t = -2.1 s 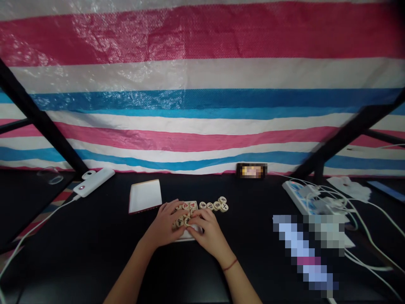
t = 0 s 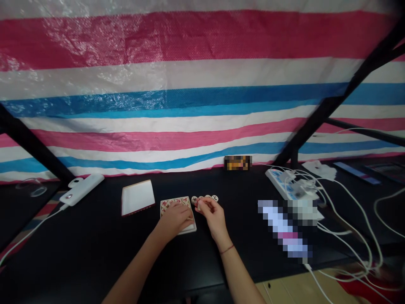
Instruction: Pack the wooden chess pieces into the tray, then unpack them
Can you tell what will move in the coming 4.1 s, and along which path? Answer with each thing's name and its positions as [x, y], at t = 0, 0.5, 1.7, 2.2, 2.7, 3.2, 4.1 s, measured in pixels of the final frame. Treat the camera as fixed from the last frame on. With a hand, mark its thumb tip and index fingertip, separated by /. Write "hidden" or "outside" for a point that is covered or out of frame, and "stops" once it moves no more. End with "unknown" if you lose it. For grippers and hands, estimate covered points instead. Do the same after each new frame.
pair of round wooden chess pieces: [199, 204] [198, 204] [188, 215] stops
pair of round wooden chess pieces: [194, 200] [194, 200] [194, 200] [195, 201] [177, 210] [173, 217] [169, 227]
left hand: [193, 220]/[191, 221] [190, 220]/[190, 221] [180, 222]/[183, 203] [178, 222]/[181, 203] [172, 222]/[174, 207] [165, 235]/[168, 227] [163, 229]/[166, 225]
right hand: [200, 201]/[200, 201] [198, 203]/[201, 203] [192, 219]/[190, 220] [199, 204]/[189, 194] [178, 212]/[175, 204] [178, 207]/[178, 197] [166, 235]/[168, 226]

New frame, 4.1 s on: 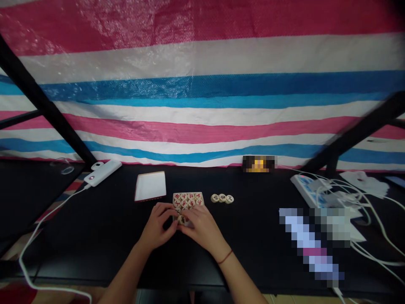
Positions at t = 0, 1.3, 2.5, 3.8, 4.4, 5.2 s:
pair of round wooden chess pieces: [215, 198] [194, 204] [197, 210] [187, 221] stops
left hand: [175, 220]/[179, 217] [184, 214]/[188, 204] [192, 225]/[191, 221] [186, 229]/[188, 213] [189, 228]/[193, 218] [183, 223]/[194, 218]
right hand: [178, 227]/[180, 218] [196, 205]/[194, 199] [199, 204]/[199, 198] [183, 226]/[183, 225] [213, 200]/[209, 195] [221, 201]/[215, 195]

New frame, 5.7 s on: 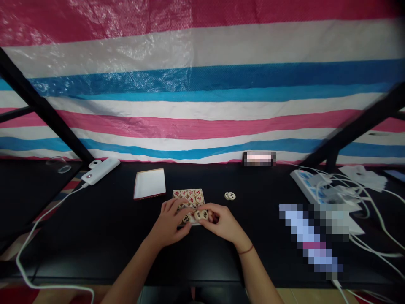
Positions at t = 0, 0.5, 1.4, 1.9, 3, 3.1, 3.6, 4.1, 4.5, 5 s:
chess box lid, printed yellow with white inside: [149, 183] [149, 183] [149, 183] [149, 183] [149, 183] [149, 183] [149, 183] [149, 183] [159, 178] [185, 192]
pair of round wooden chess pieces: [201, 215] [204, 214] [193, 217] hidden hidden hidden [193, 213] stops
pair of round wooden chess pieces: [230, 196] [230, 196] [230, 196] [228, 196] [209, 217] [208, 216] [204, 219] [202, 209] [202, 209] hidden
left hand: [187, 222]/[193, 212] [193, 227]/[199, 218] [178, 217]/[188, 213] [196, 219]/[201, 213] [198, 225]/[203, 217] [197, 225]/[202, 215] [181, 225]/[182, 215] [173, 206]/[173, 195] [163, 194]/[163, 190] [168, 194]/[169, 207]
right hand: [200, 220]/[196, 211] [201, 220]/[199, 209] [197, 223]/[196, 224] [223, 198]/[227, 190] [205, 221]/[205, 212] [204, 221]/[203, 211] [204, 225]/[204, 221] [203, 214]/[200, 212] [206, 209]/[204, 202] [198, 191]/[198, 184]

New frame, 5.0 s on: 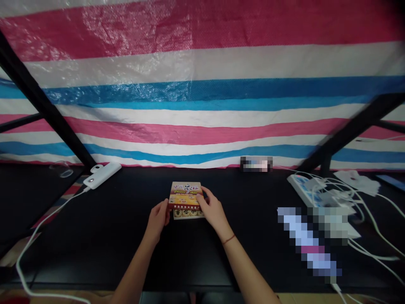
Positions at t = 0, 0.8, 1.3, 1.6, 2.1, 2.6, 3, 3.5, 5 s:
chess box lid, printed yellow with white inside: [185, 195] [188, 199] [188, 199] [188, 199] [188, 199] [188, 199] [187, 196] [151, 194] [141, 196]
left hand: [169, 197]/[170, 210] [163, 188]/[165, 192] [165, 184]/[163, 190] [165, 185]/[163, 189] [165, 185]/[166, 188] [174, 189]/[173, 195] [176, 189]/[177, 190] [131, 177]/[138, 177] [168, 188]/[173, 184]
right hand: [199, 194]/[198, 187] [206, 189]/[205, 186] [208, 185]/[209, 190] [207, 186]/[209, 193] [207, 188]/[210, 196] [206, 195]/[202, 196] [205, 191]/[200, 190] [149, 203]/[146, 197] [196, 191]/[193, 187]

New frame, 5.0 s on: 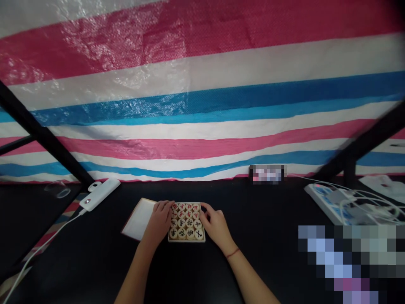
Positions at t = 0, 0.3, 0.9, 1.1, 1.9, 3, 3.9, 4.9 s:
round wooden chess piece with red character: hidden hidden hidden [193, 206] [214, 194] stops
left hand: [170, 209]/[176, 203] [174, 209]/[174, 206] [177, 208]/[176, 206] [191, 205]/[191, 203] [171, 206]/[171, 208] [174, 209]/[176, 210] [176, 207]/[179, 206] [171, 206]/[174, 205]
right hand: [201, 211]/[198, 206] [201, 211]/[197, 205] [203, 208]/[201, 201] [193, 211]/[191, 201] [214, 195]/[213, 192] [203, 201]/[199, 204] [201, 205]/[198, 205] [214, 196]/[212, 192]

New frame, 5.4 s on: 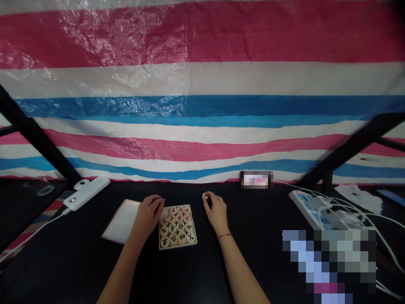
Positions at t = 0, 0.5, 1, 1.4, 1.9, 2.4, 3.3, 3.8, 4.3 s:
round wooden chess piece with red character: hidden hidden hidden hidden [183, 211] [216, 195] [213, 199] stops
round wooden chess piece with red character: hidden hidden hidden hidden hidden hidden [192, 203] [214, 196] [213, 196]
left hand: [162, 203]/[165, 201] [167, 209]/[167, 210] [171, 210]/[170, 209] [172, 210]/[172, 210] [181, 212]/[182, 208] [174, 206]/[178, 200] [184, 217]/[186, 202] [179, 213]/[179, 196] [179, 212]/[178, 196]
right hand: [206, 198]/[205, 194] [192, 207]/[188, 203] [192, 206]/[188, 205] [192, 207]/[188, 205] [183, 216]/[181, 204] [214, 195]/[214, 191] [195, 206]/[193, 201] [213, 201]/[213, 196] [212, 200]/[212, 197]

